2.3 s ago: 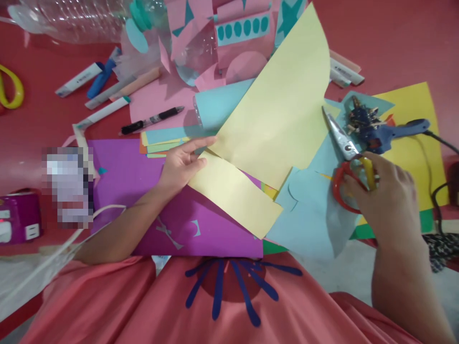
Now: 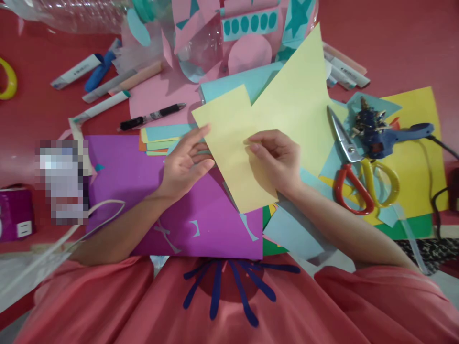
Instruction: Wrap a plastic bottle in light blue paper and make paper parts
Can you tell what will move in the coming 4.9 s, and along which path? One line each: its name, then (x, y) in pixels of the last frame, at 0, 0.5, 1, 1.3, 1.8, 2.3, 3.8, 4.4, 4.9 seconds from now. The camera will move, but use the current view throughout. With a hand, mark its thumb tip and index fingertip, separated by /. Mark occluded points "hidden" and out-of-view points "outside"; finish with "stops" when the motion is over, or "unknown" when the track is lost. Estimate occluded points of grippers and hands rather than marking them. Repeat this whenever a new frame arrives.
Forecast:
pale yellow paper rectangle: (235, 148) (212, 145) (216, 141) (224, 161) (229, 166) (229, 171) (227, 178) (227, 179) (229, 182)
left hand: (212, 164)/(210, 127) (203, 147)/(204, 117) (186, 146)/(204, 125) (220, 167)/(218, 150) (225, 171)/(219, 136) (222, 167)/(221, 147) (219, 162)/(220, 158) (220, 163)/(221, 160) (216, 159)/(224, 160)
right hand: (250, 146)/(245, 143) (237, 170)/(221, 166) (230, 181)/(237, 184) (235, 164)/(252, 170) (236, 163)/(241, 137) (236, 163)/(236, 146) (235, 162)/(247, 172) stops

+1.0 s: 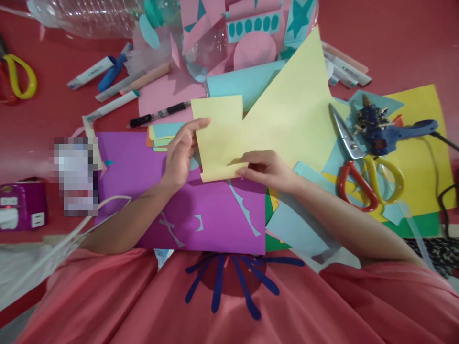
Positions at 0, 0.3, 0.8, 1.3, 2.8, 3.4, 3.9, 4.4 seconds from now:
pale yellow paper rectangle: (219, 137) (227, 156) (232, 161) (233, 166) (230, 173) (230, 174) (232, 177) (232, 181)
left hand: (191, 141)/(208, 121) (223, 161)/(221, 146) (228, 166)/(223, 132) (225, 162)/(224, 144) (222, 158)/(224, 154) (223, 159)/(224, 156) (220, 155)/(227, 156) (212, 157)/(226, 144)
right hand: (233, 175)/(240, 180) (238, 159)/(255, 165) (239, 157)/(244, 134) (239, 158)/(240, 143) (238, 157)/(250, 167) (239, 157)/(248, 167) (240, 158)/(247, 169) (239, 162)/(244, 172)

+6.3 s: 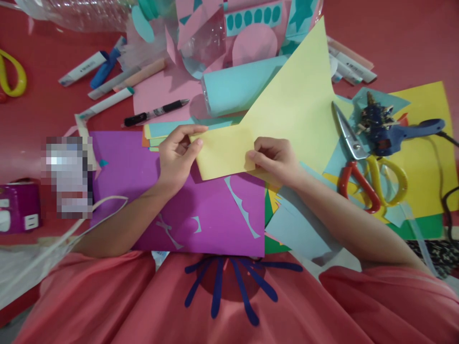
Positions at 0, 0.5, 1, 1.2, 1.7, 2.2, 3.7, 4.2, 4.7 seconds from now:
pale yellow paper rectangle: (225, 152) (232, 142) (232, 140) (233, 137) (233, 135) (234, 137) (239, 138) (243, 136) (245, 135)
left hand: (203, 139)/(204, 133) (210, 146)/(200, 117) (206, 144)/(195, 131) (209, 146)/(206, 150) (208, 143)/(208, 141) (209, 145)/(209, 131) (210, 152)/(215, 134) (220, 165)/(216, 124) (220, 169)/(216, 117)
right hand: (244, 154)/(260, 163) (249, 141)/(268, 158) (249, 139)/(269, 157) (250, 138)/(269, 156) (251, 137)/(269, 156) (253, 138)/(269, 155) (261, 138)/(277, 153) (264, 134)/(282, 150) (264, 131)/(282, 148)

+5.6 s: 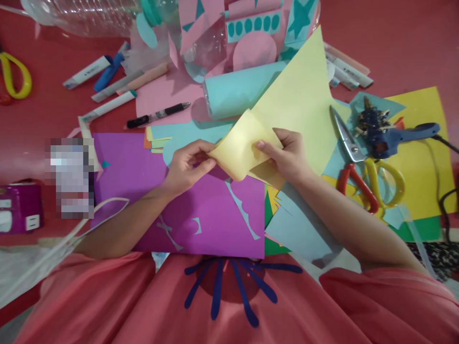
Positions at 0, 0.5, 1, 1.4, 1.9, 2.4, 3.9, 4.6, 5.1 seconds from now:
scissors with red and yellow handles: (359, 160) (359, 160) (359, 160) (359, 160) (357, 159) (359, 188) (305, 173) stops
pale yellow paper rectangle: (244, 145) (241, 161) (233, 156) (227, 138) (226, 136) (226, 137) (234, 140) stops
left hand: (220, 162)/(214, 159) (217, 165)/(222, 176) (225, 171)/(233, 163) (222, 164)/(227, 145) (221, 166)/(227, 144) (221, 169)/(226, 143) (226, 178)/(231, 147) stops
right hand: (253, 141)/(272, 155) (276, 120)/(276, 145) (271, 124)/(265, 143) (380, 173)/(377, 165) (345, 183)/(363, 156) (339, 197)/(347, 186) (298, 190)/(293, 171) (301, 192)/(296, 170) (298, 187)/(294, 170)

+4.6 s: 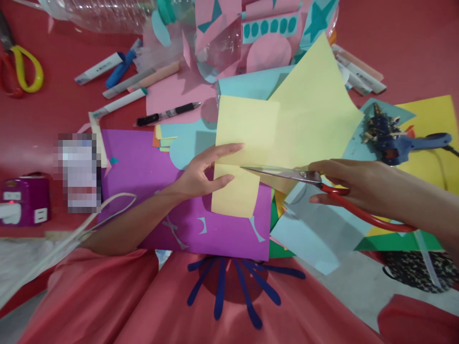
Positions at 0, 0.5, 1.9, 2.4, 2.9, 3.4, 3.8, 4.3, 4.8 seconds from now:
scissors with red and yellow handles: (316, 178) (314, 178) (296, 179) (290, 180) (289, 179) (289, 179) (313, 168) (322, 157) (321, 158)
pale yellow paper rectangle: (245, 141) (245, 140) (247, 141) (248, 141) (248, 141) (249, 139) (227, 119) (242, 194) (214, 199)
small pale yellow paper square: hidden hidden hidden hidden hidden hidden (234, 192) (239, 181) (244, 170)
left hand: (234, 180)/(242, 147) (233, 180)/(240, 145) (235, 178)/(245, 147) (237, 182)/(248, 149) (237, 183)/(248, 148) (238, 183)/(249, 149) (217, 155)/(227, 134) (237, 191)/(214, 196) (234, 179)/(230, 152)
right hand: (309, 196)/(303, 174) (306, 190)/(302, 173) (290, 194)/(287, 179) (282, 196)/(283, 180) (284, 194)/(282, 178) (285, 192)/(283, 180) (312, 174)/(307, 165) (341, 159)/(333, 152) (243, 164)/(244, 169)

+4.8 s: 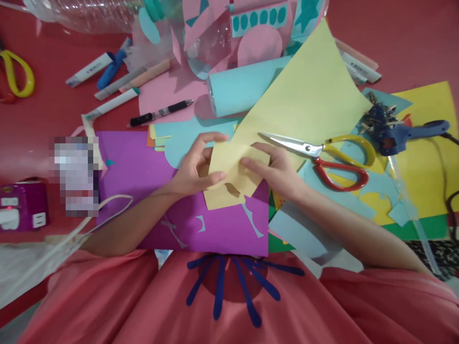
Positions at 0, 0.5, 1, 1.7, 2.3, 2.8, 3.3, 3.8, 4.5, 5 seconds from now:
small pale yellow paper square: (239, 166) (237, 170) (231, 178) (234, 178) stops
left hand: (229, 176)/(224, 149) (226, 160)/(227, 154) (225, 160)/(232, 156) (222, 164)/(236, 164) (228, 167)/(235, 153) (234, 165)/(234, 159) (235, 163)/(234, 161) (234, 162)/(231, 157) (233, 164)/(234, 162) (233, 162)/(232, 161)
right hand: (238, 160)/(239, 166) (245, 155)/(247, 150) (243, 160)/(234, 159) (248, 152)/(235, 155) (241, 161)/(235, 160) (240, 165)/(234, 161) (239, 163)/(234, 164) (243, 159)/(239, 162) (241, 162)/(237, 165) (240, 162)/(237, 163)

